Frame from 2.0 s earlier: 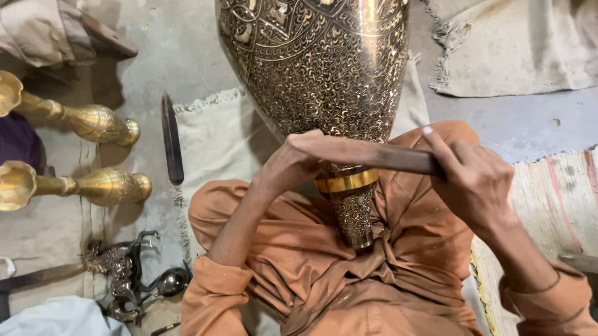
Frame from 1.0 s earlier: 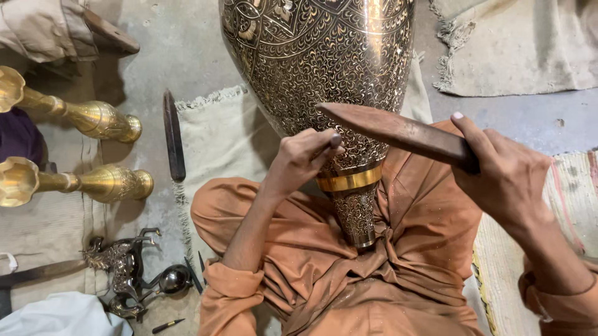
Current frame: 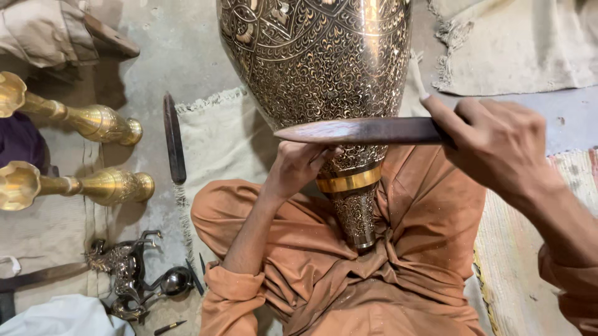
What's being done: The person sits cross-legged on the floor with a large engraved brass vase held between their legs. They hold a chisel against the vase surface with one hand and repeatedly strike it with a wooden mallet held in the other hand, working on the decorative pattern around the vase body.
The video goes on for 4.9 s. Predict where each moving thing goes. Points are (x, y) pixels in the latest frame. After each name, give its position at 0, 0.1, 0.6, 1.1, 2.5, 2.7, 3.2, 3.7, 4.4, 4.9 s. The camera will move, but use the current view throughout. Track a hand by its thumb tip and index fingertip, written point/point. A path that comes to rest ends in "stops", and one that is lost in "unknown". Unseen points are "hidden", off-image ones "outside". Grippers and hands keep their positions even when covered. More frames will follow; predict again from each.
tapered wooden mallet stick: (392, 131) (397, 130) (381, 124) (371, 138) (385, 116) (367, 132) (369, 116) (390, 98) (354, 124) (359, 133)
small chisel: (328, 153) (326, 154) (322, 148) hidden (310, 149) (310, 149) (307, 150) (306, 151) (305, 152) hidden
left hand: (335, 149)/(334, 140) (334, 150)/(335, 142) (330, 151)/(332, 138) (328, 151)/(333, 145) (323, 150)/(326, 144) (316, 154)/(323, 145) (318, 151)/(318, 147) (318, 148)/(318, 144) (317, 150)/(320, 142) (315, 147)/(322, 148)
right hand: (452, 118)/(436, 104) (456, 120)/(451, 88) (431, 126)/(420, 90) (422, 119)/(401, 94) (436, 113)/(423, 69) (438, 115)/(405, 91) (414, 138)/(397, 86) (415, 119)/(396, 86) (403, 134)/(390, 84) (411, 110)/(381, 92)

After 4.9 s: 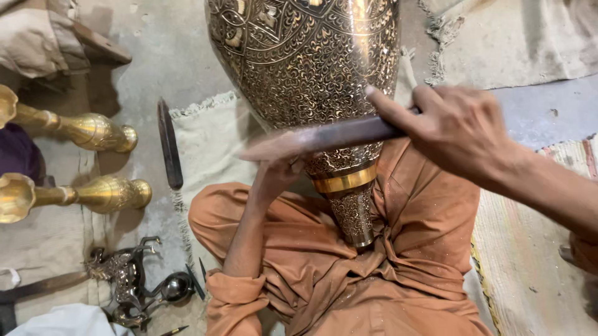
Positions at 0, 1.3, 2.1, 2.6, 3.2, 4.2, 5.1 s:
tapered wooden mallet stick: (353, 133) (390, 127) (398, 110) (386, 119) (379, 103) (353, 115) (332, 85)
left hand: (311, 148)/(318, 148) (311, 148)/(306, 142) (330, 144)/(323, 143) (324, 152)/(321, 152) (329, 145)/(322, 144) (328, 148)/(319, 144) (329, 147)/(322, 149)
right hand: (404, 108)/(373, 90) (447, 125)/(419, 86) (469, 85)/(426, 65) (435, 90)/(378, 72) (406, 72)/(368, 51) (411, 100)/(394, 47) (412, 85)/(390, 27)

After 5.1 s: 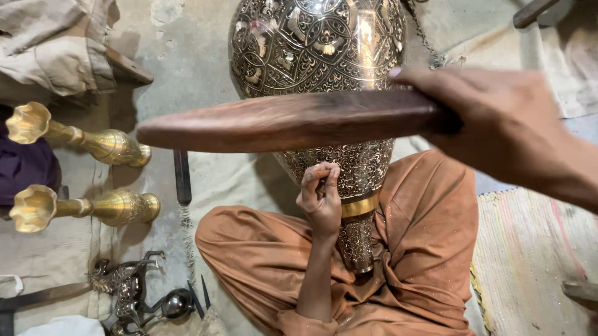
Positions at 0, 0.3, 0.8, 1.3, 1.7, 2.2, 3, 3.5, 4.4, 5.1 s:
tapered wooden mallet stick: (341, 119) (358, 148) (355, 157) (359, 155) (369, 150) (369, 150) (367, 164) (382, 138) (333, 152) (372, 140)
left hand: (335, 172)/(327, 174) (334, 174)/(327, 171) (332, 177)/(326, 170) (335, 175)/(330, 171) (336, 176)/(331, 173) (337, 175)/(331, 168) (326, 166)/(311, 143) (325, 147)/(309, 130) (330, 167)/(327, 167) (333, 165)/(327, 164)
right hand: (415, 122)/(396, 72) (412, 122)/(380, 98) (405, 130)/(378, 94) (409, 126)/(381, 109) (411, 127)/(383, 110) (400, 133)/(375, 116) (417, 126)/(381, 106) (418, 108)/(372, 93) (403, 128)/(378, 99) (394, 118)/(367, 101)

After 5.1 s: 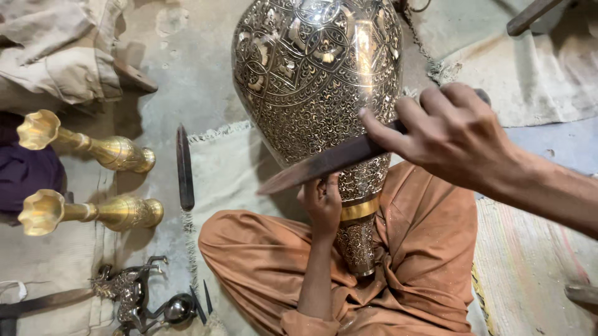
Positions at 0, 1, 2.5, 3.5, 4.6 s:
tapered wooden mallet stick: (372, 144) (456, 175) (411, 213) stops
small chisel: (321, 189) (251, 193) hidden hidden (199, 253)
left hand: (334, 171)/(328, 169) (257, 190)/(249, 184) (253, 131)/(270, 127) (234, 127)/(250, 114) (213, 243)/(203, 246)
right hand: (392, 123)/(366, 106) (438, 209)/(445, 209) (411, 75)/(386, 90) (381, 89)/(360, 91) (433, 176)/(441, 158)

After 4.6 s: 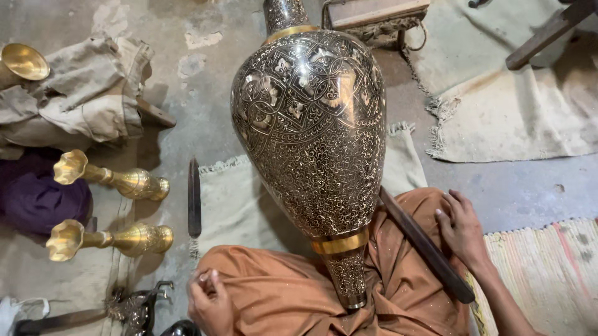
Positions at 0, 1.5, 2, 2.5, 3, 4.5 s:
tapered wooden mallet stick: (425, 245) (456, 217) (452, 204) (412, 205) (504, 194) (512, 194)
small chisel: (205, 278) (337, 199) (347, 200) (344, 202) (347, 199) (352, 200)
left hand: (217, 269)/(209, 271) (344, 206)/(346, 188) (341, 208)/(350, 193) (345, 208)/(351, 194) (343, 206)/(350, 190) (347, 205)/(356, 194)
right hand: (437, 207)/(445, 189) (452, 265)/(467, 234) (457, 234)/(493, 215) (449, 232)/(454, 216) (460, 225)/(492, 203) (455, 218)/(492, 205)

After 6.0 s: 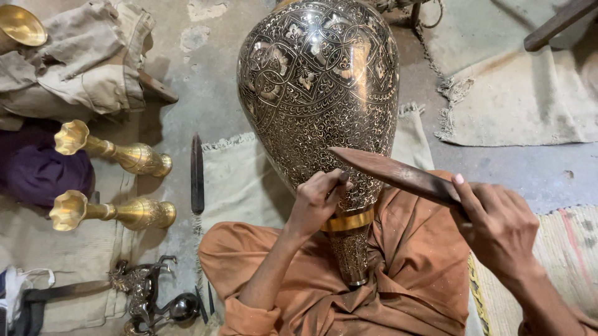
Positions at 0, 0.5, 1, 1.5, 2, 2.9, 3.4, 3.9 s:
tapered wooden mallet stick: (413, 180) (468, 164) (404, 177) (416, 184) (426, 181) (514, 155) (424, 178) (506, 159)
small chisel: (338, 182) (340, 180) (340, 178) (337, 181) (356, 171) stops
left hand: (347, 185)/(344, 176) (348, 185)/(345, 174) (347, 182)/(344, 175) (345, 184)/(347, 174) (350, 180)/(360, 163) (350, 179)/(364, 160) (349, 179)/(367, 162) (353, 183)/(366, 166)
right hand: (458, 203)/(463, 176) (447, 192)/(475, 163) (441, 197)/(440, 170) (455, 210)/(454, 179) (461, 210)/(474, 180) (467, 193)/(505, 175) (448, 201)/(483, 181) (452, 194)/(489, 175)

